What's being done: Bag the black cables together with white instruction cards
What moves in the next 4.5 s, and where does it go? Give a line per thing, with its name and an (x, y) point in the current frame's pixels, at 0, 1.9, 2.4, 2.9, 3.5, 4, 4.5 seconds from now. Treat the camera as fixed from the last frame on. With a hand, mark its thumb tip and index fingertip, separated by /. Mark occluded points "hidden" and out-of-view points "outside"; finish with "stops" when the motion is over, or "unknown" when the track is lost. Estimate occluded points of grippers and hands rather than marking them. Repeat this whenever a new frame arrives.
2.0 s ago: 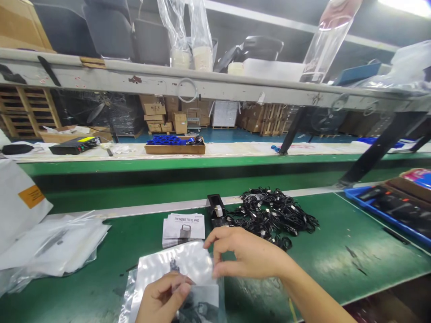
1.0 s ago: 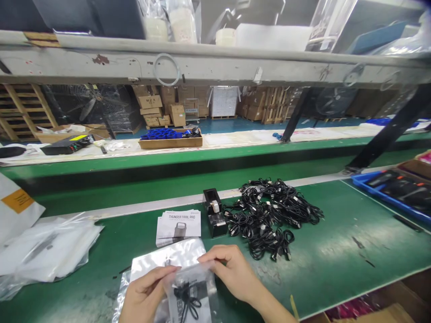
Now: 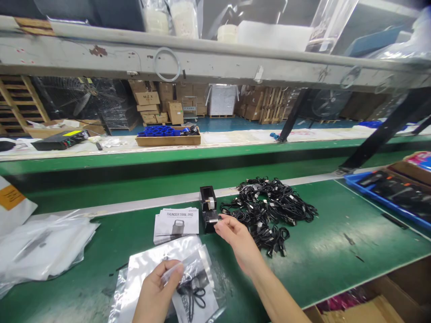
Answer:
clear plastic bag: (154, 262) (154, 262) (154, 262) (154, 262) (154, 262) (175, 264) (180, 266)
white instruction card: (177, 223) (177, 223) (177, 223) (167, 230) (232, 266) (226, 261) (224, 263)
right hand: (218, 220)/(217, 229) (219, 237)/(229, 218) (181, 239)/(176, 219) (182, 239)/(180, 243) (245, 265)/(244, 270) (241, 262)/(238, 268) (236, 266)/(237, 272)

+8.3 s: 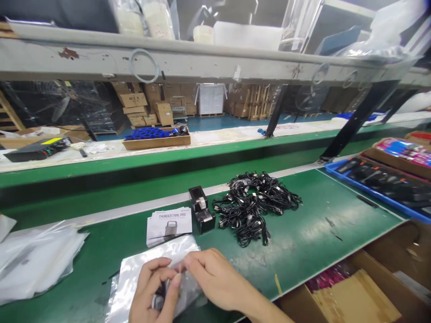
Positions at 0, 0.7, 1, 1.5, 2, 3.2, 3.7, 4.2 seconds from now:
clear plastic bag: (165, 281) (171, 302) (177, 283) (178, 283) (178, 281) hidden hidden hidden
white instruction card: (162, 287) (172, 315) (177, 294) (179, 285) (178, 279) hidden hidden hidden
coiled black cable: (160, 293) outside (176, 303) (177, 300) (175, 296) hidden hidden hidden
left hand: (174, 275)/(173, 279) (166, 301)/(176, 289) (167, 274)/(172, 277) (147, 257)/(157, 245) (171, 265)/(170, 266) unknown
right hand: (184, 264)/(179, 282) (190, 322)/(197, 308) (198, 262)/(190, 235) (202, 255)/(185, 267) (205, 209)/(208, 217) (181, 296)/(186, 296) (191, 233)/(194, 230) (192, 221)/(193, 219)

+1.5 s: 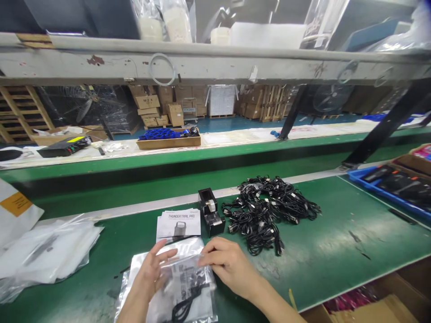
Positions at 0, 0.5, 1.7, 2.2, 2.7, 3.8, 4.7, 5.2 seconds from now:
white instruction card: (179, 224) (179, 224) (179, 224) (179, 224) (179, 224) (176, 227) (175, 228) (205, 262)
left hand: (158, 257)/(168, 245) (181, 267)/(180, 268) unknown
right hand: (212, 260)/(195, 271) (216, 213)/(219, 221) (190, 300)/(194, 300) (201, 236)/(203, 233) (202, 224)/(203, 222) (194, 231)/(195, 230) (182, 226)/(183, 228) (226, 257)/(228, 266)

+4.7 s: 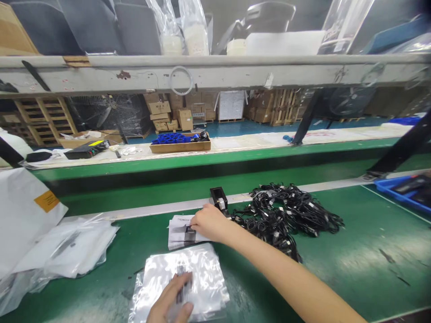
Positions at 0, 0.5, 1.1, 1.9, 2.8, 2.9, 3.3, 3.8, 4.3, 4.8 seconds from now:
clear plastic bag: (183, 279) (183, 279) (195, 270) (190, 275) (189, 277) (190, 275) (183, 280) (175, 284) (162, 294) (184, 283)
white instruction card: (187, 231) (218, 269) (246, 271) (239, 304) (209, 284) (206, 283) (190, 282) (176, 282) (177, 284) (180, 281)
right hand: (194, 230)/(195, 232) (240, 266)/(241, 275) (269, 276)/(270, 281) (263, 310)/outside (231, 286)/(233, 288) (227, 287)/(229, 288) (228, 270)/(229, 258) unknown

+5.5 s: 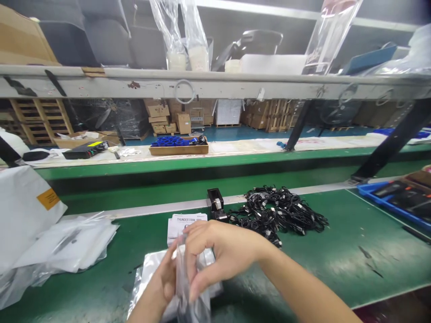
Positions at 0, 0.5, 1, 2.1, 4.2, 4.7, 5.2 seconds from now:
clear plastic bag: (192, 285) (198, 279) (204, 274) (201, 275) hidden hidden hidden
white instruction card: (193, 296) (200, 283) (205, 274) (202, 272) hidden hidden hidden
coiled black cable: (195, 310) (203, 300) (209, 292) (208, 291) hidden hidden hidden
clear plastic bag: (154, 272) (154, 272) (154, 272) (154, 272) (154, 272) (154, 272) (174, 273)
white instruction card: (187, 224) (187, 224) (187, 224) (187, 224) (185, 227) (208, 276) (241, 258)
right hand: (190, 301)/(197, 296) (222, 263)/(215, 231) (213, 253)/(209, 252) (222, 208)/(220, 215) (203, 230)/(200, 234) (226, 267)/(224, 245) (253, 255)/(254, 264)

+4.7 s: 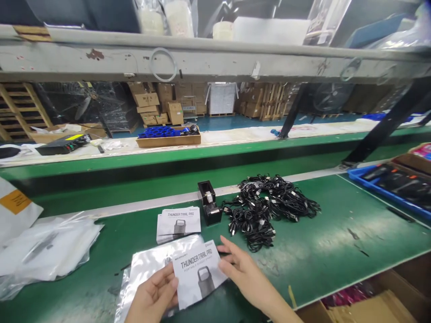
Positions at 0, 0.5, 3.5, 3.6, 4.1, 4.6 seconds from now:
clear plastic bag: (155, 266) (178, 263) (184, 257) (184, 257) (190, 255) (187, 266)
white instruction card: (200, 273) (236, 250) (169, 266) (169, 266) (172, 266) (177, 280)
coiled black cable: hidden hidden (228, 246) (225, 252) (210, 257) (183, 282)
left hand: (180, 276)/(179, 264) (196, 264)/(188, 269) (203, 275)/(203, 278) (203, 274)/(203, 277) (203, 269)/(201, 275) unknown
right hand: (219, 262)/(217, 239) (247, 248)/(248, 256) (228, 245)/(227, 236) (225, 250)/(224, 241) (218, 262)/(211, 245) (196, 279)/(192, 276)

